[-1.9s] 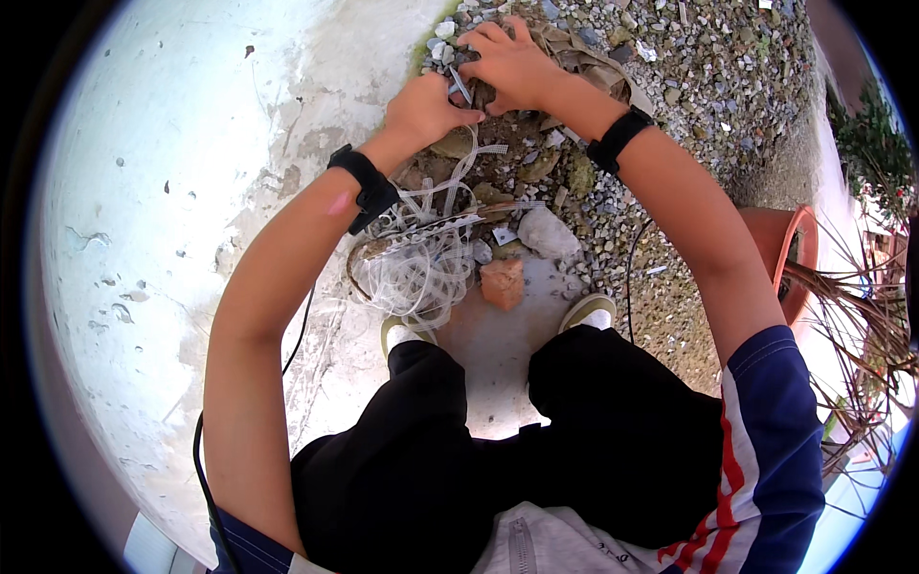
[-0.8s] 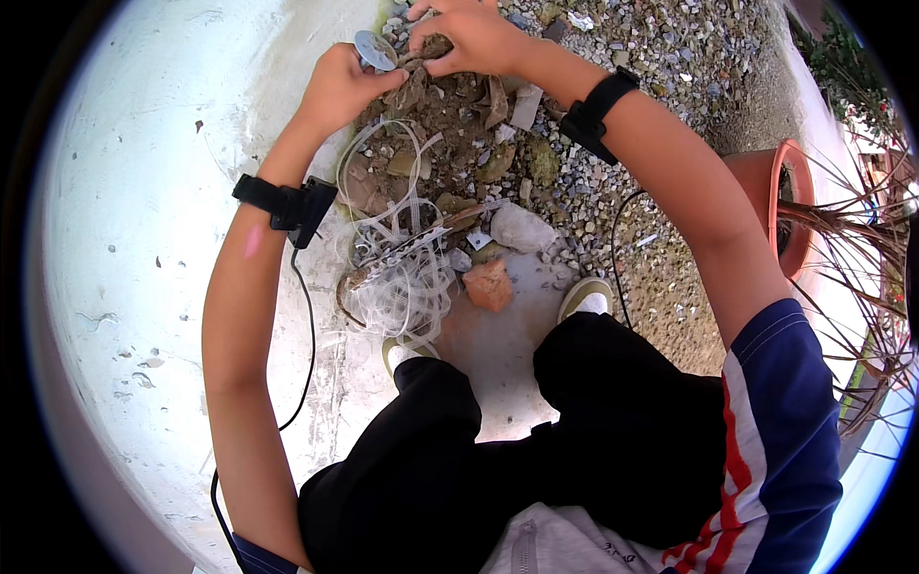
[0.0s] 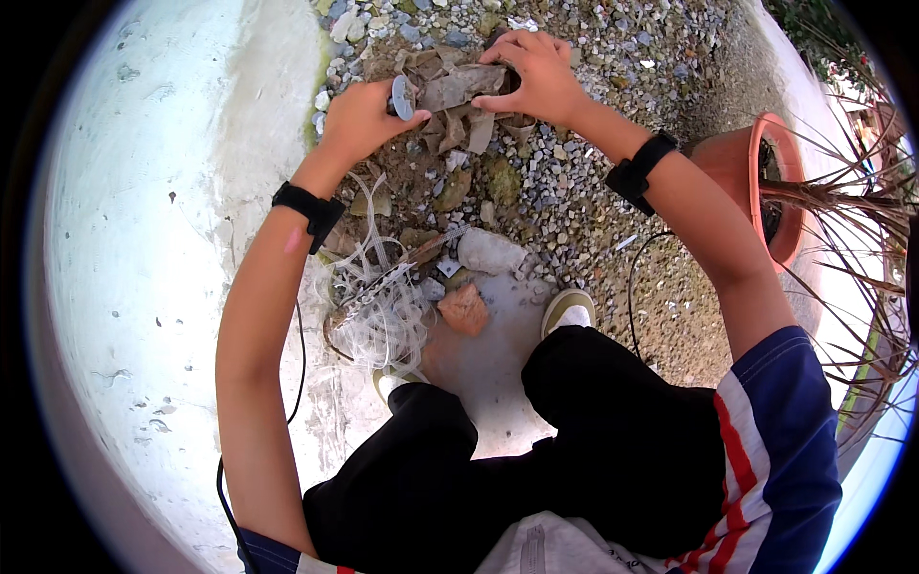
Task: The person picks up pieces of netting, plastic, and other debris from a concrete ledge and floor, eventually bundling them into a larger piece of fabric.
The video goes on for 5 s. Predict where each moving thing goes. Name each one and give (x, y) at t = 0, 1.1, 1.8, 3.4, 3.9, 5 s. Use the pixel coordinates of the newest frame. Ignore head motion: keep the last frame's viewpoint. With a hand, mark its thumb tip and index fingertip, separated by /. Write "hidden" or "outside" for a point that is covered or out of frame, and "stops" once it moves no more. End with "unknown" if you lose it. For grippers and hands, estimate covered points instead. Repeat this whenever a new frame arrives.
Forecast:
dirty brown fabric strips bundle: (459, 93) (464, 113) (539, 70) (402, 373) (395, 269) (490, 159)
small gray-blue plastic disc: (402, 98) (418, 92) (367, 108) (316, 322) (350, 311) hidden
left hand: (425, 114)/(409, 92) (464, 111)/(430, 122) (398, 116)/(375, 135) (324, 342)/(322, 328) (356, 338)/(355, 319) (486, 269)/(500, 253)
right hand: (480, 103)/(486, 62) (472, 104)/(485, 96) (562, 61)/(596, 54) (413, 392)/(375, 371) (404, 290)/(368, 252) (515, 155)/(494, 125)

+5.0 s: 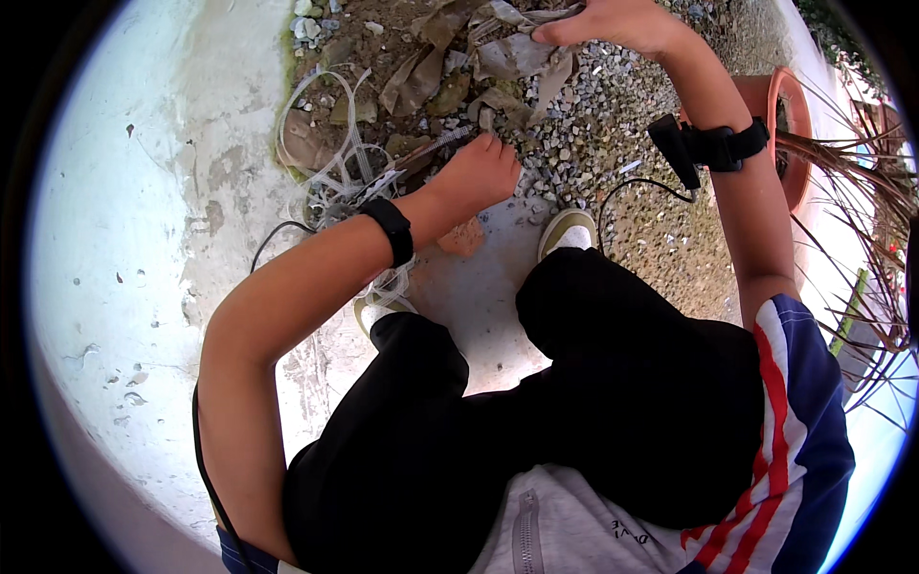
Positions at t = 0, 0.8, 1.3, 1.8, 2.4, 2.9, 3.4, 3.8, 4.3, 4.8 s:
dirty brown fabric strips bundle: (503, 50) outside hidden hidden outside outside outside outside outside outside
left hand: (484, 179)/(502, 161) (192, 197)/(157, 105) unknown
right hand: (546, 36)/(521, 4) outside unknown

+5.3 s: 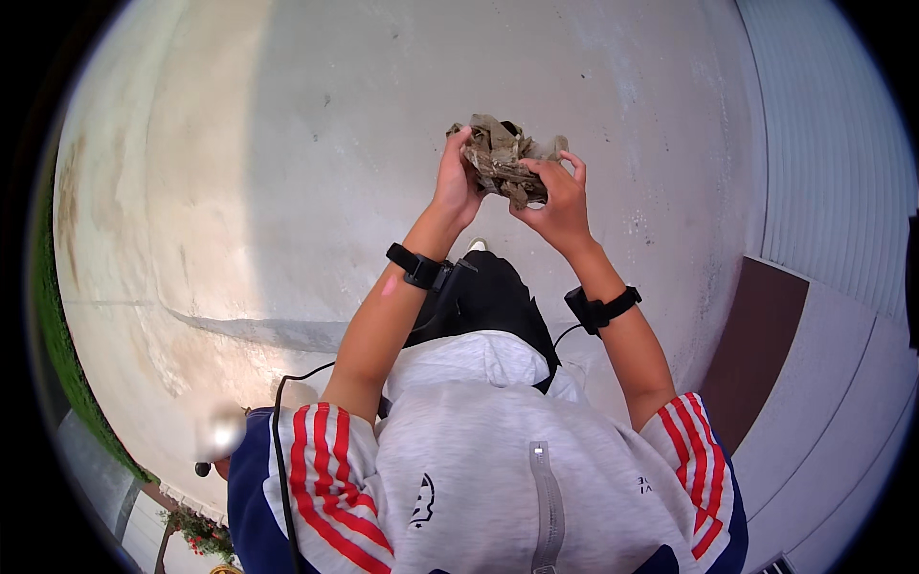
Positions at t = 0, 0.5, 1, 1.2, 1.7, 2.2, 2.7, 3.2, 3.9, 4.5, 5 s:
dirty brown fabric strips bundle: (503, 158) (471, 243) (516, 228) (517, 233) (577, 246) (558, 256) (579, 238) hidden hidden hidden hidden
left hand: (463, 130)/(505, 136) (450, 226)/(472, 225) (498, 214)/(513, 211) (499, 217)/(514, 211) (558, 232)/(572, 226) (541, 238)/(552, 233) (558, 215)/(571, 210) unknown
right hand: (516, 202)/(523, 168) (474, 261)/(478, 244) (516, 251)/(525, 231) (522, 256)/(530, 233) (579, 275)/(588, 253) (558, 278)/(566, 259) (578, 263)/(590, 244) unknown

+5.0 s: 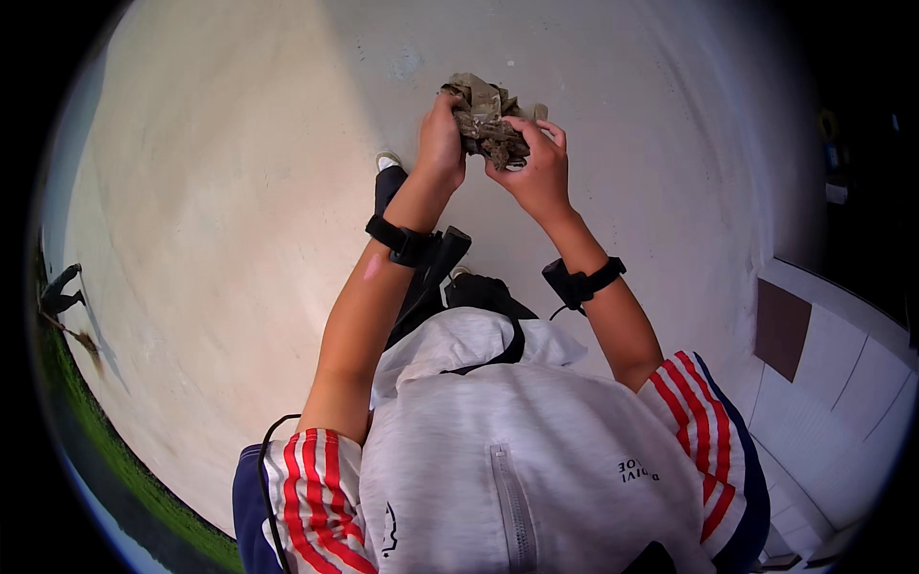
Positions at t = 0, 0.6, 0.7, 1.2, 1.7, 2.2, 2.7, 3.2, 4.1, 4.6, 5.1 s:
dirty brown fabric strips bundle: (488, 121) (238, 270) (226, 284) (276, 289) (243, 289) (298, 282) (240, 281) (265, 246) (333, 264) (222, 235) (344, 170)
left hand: (450, 89)/(472, 93) (217, 254)/(233, 252) (203, 262)/(219, 260) (258, 269)/(271, 271) (231, 279)/(244, 279) (281, 273)/(294, 274) (227, 275)/(240, 275) (248, 236)/(262, 238) (314, 252)/(326, 252) (210, 226)/(221, 228) (327, 160)/(340, 162)
right hand: (488, 160)/(501, 122) (249, 294)/(243, 274) (236, 305)/(230, 285) (282, 304)/(279, 288) (251, 306)/(246, 292) (306, 304)/(303, 289) (251, 304)/(244, 290) (274, 273)/(270, 253) (340, 287)/(337, 272) (233, 259)/(226, 241) (351, 201)/(352, 177)

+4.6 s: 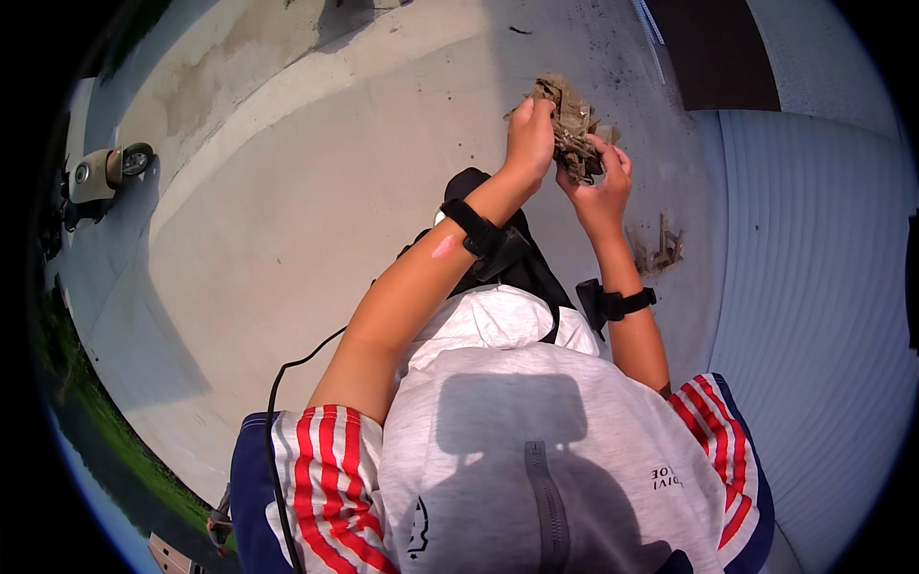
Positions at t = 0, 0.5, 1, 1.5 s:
dirty brown fabric strips bundle: (570, 126) (719, 144) hidden hidden
left hand: (550, 103)/(560, 116) (706, 126)/(708, 133) unknown
right hand: (565, 167)/(589, 137) (716, 173)/(733, 155) unknown

